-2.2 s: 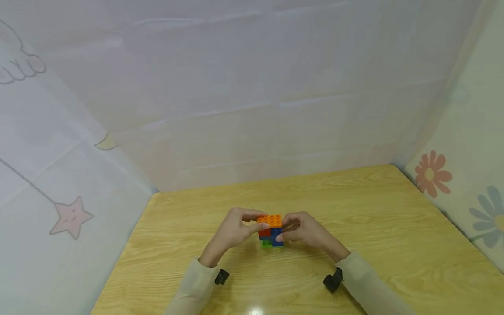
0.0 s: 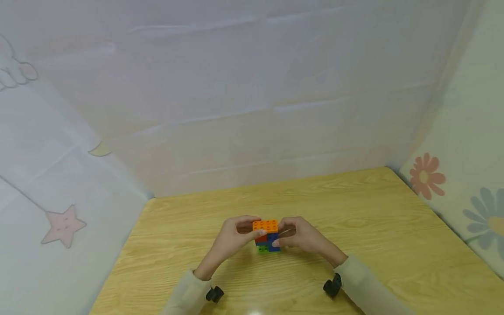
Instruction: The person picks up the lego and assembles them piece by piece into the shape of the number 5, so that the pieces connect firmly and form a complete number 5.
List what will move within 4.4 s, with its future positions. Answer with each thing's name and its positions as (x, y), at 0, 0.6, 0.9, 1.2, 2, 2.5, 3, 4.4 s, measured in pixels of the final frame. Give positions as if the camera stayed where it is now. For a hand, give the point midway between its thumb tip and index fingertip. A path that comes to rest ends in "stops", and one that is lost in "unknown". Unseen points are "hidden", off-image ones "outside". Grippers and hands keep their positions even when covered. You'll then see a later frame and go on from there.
left hand: (258, 226) (253, 235) (254, 235) (255, 236) (253, 231) (252, 224) (251, 222) (255, 224)
right hand: (267, 239) (270, 241) (271, 238) (270, 239) (270, 235) (270, 229) stops

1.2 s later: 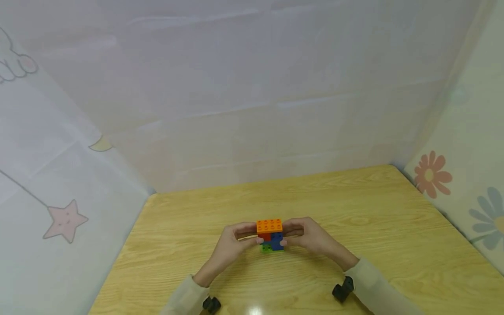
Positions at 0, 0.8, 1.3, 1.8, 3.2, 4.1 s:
left hand: (257, 233) (255, 229) (254, 221) (253, 219) (257, 221) (256, 223)
right hand: (272, 237) (272, 233) (272, 227) stops

